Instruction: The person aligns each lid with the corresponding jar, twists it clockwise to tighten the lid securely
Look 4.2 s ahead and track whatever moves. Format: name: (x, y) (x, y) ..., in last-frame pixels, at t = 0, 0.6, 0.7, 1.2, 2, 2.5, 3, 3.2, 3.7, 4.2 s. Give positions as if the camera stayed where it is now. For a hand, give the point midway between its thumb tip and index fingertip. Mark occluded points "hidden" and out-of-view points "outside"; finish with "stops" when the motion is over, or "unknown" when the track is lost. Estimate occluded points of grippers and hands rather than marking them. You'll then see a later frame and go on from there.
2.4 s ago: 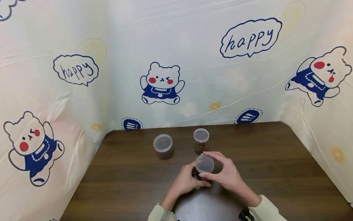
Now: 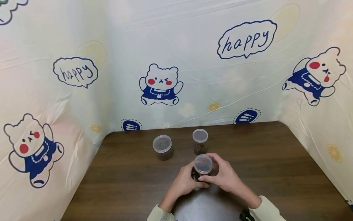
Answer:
clear plastic jar with dark contents: (202, 174) (202, 174) (203, 174) (205, 170) (215, 160) (223, 155) (229, 147) (231, 145) (234, 141) (237, 140)
round translucent jar lid: (203, 163) (203, 164) (204, 163) (206, 159) (217, 150) (225, 144) (232, 138) (233, 137) (236, 133) (239, 133)
left hand: (202, 174) (200, 173) (200, 173) (203, 169) (212, 161) (221, 155) (227, 149) (228, 147) (231, 144) (233, 144)
right hand: (196, 167) (198, 168) (198, 168) (200, 164) (211, 155) (219, 149) (227, 142) (228, 141) (232, 136) (235, 136)

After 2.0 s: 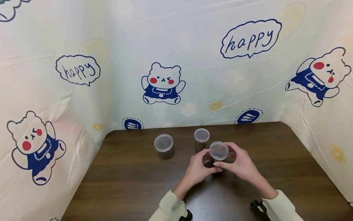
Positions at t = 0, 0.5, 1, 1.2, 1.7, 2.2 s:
clear plastic jar with dark contents: (217, 160) (225, 155) (231, 147) (233, 145) (236, 141) (239, 140)
round translucent jar lid: (219, 150) (227, 144) (234, 138) (235, 137) (238, 133) (241, 133)
left hand: (214, 161) (222, 155) (229, 149) (230, 147) (233, 144) (235, 144)
right hand: (212, 155) (221, 149) (229, 142) (230, 141) (234, 136) (237, 136)

